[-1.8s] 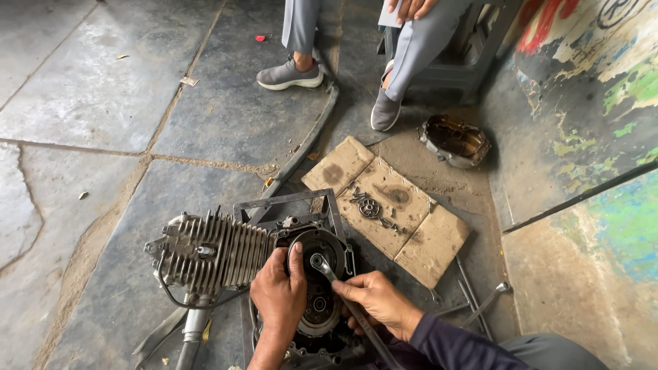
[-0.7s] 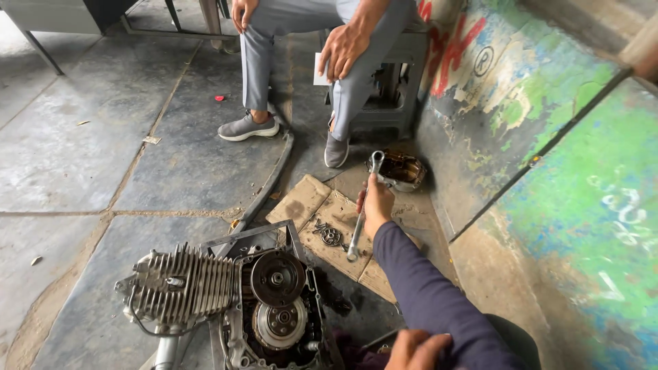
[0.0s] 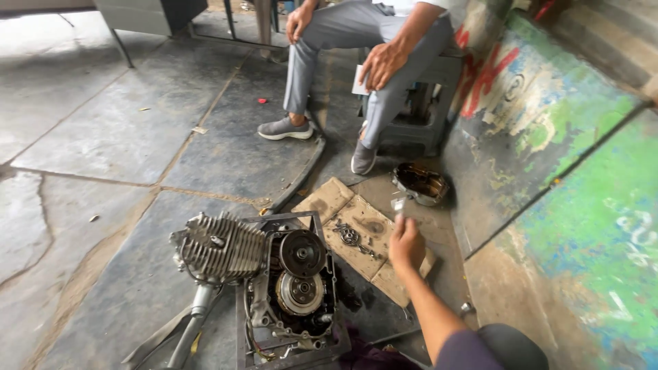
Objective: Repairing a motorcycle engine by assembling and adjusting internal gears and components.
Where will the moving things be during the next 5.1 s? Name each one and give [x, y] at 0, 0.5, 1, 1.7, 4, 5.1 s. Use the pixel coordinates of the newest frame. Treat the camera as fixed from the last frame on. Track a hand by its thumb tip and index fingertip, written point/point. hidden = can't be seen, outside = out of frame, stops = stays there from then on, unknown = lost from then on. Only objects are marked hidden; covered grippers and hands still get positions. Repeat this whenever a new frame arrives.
long steel ring wrench: [400, 218] [342, 296] [343, 305] [336, 316] hidden [343, 266]
right hand: [403, 219]/[399, 231] [330, 261]/[326, 278] [323, 282]/[332, 301] [319, 278]/[322, 299] unknown

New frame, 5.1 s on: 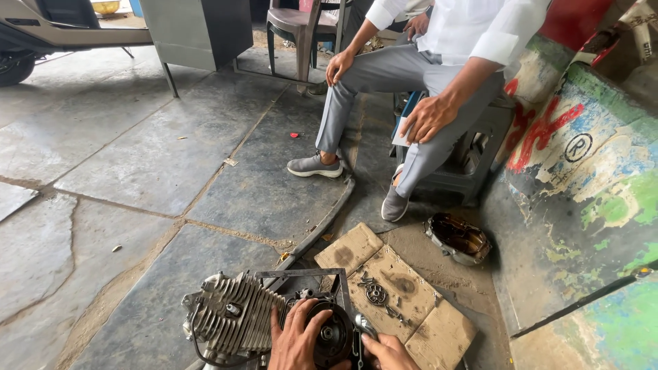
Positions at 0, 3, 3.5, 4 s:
long steel ring wrench: [368, 333] hidden hidden [388, 325]
left hand: [347, 362]/[325, 316] [319, 326]/[315, 310] [312, 334]/[311, 304] [312, 337]/[309, 301]

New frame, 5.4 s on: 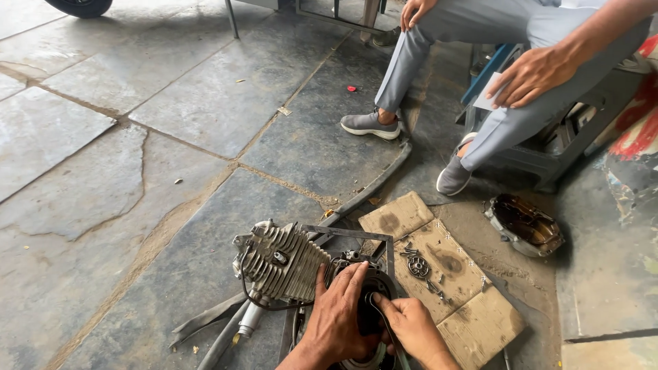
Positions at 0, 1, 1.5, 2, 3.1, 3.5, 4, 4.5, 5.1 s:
long steel ring wrench: [394, 339] outside outside stops
right hand: [376, 297]/[386, 327] [430, 366]/outside [370, 304]/[375, 293] [379, 312]/[370, 307] [370, 307]/[383, 311] [377, 308]/[373, 297] [377, 309]/[376, 293] [369, 312]/[370, 299] [372, 311]/[370, 303]

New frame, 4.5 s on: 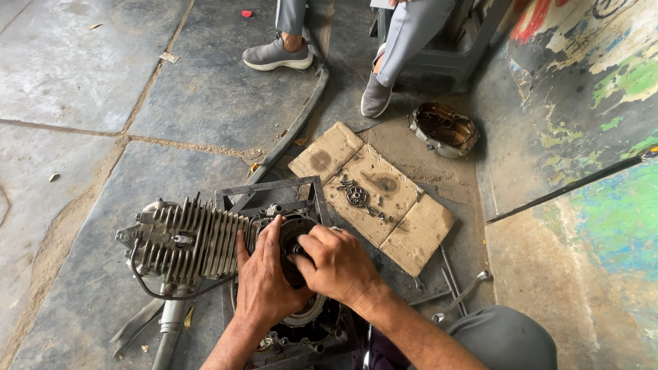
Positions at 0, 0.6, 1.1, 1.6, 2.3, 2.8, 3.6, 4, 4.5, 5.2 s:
left hand: [306, 278]/[275, 214] [307, 278]/[275, 216] [306, 277]/[277, 215] [310, 278]/[276, 214] [313, 286]/[284, 201] [270, 269]/[256, 196] [272, 238]/[255, 197] [273, 244]/[260, 200] stops
right hand: [300, 261]/[299, 247] [303, 259]/[301, 252] [301, 261]/[294, 253] [310, 267]/[307, 253] [318, 241]/[317, 236] [326, 274]/[335, 271] [328, 283]/[331, 279] [316, 241]/[315, 223] [312, 276]/[317, 223] [298, 280]/[319, 214]

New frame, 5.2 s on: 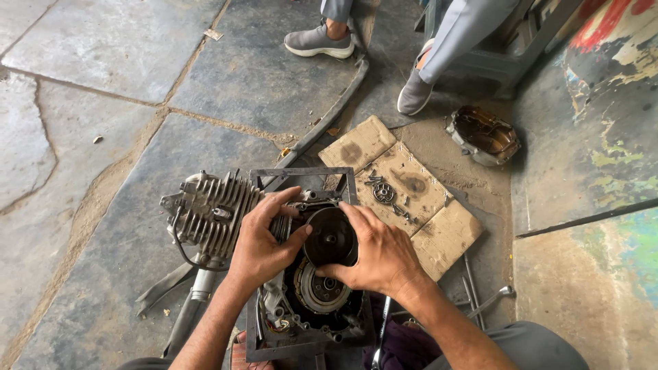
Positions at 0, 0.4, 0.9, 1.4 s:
dark round metal rotor: [331, 238] [331, 242] [467, 186] [459, 214]
left hand: [306, 230]/[299, 188] [312, 222]/[312, 207] [274, 190]/[283, 170] [255, 187]/[264, 175]
right hand: [322, 268]/[349, 206] [347, 239]/[341, 238] [483, 193]/[474, 196] [472, 211]/[463, 213]

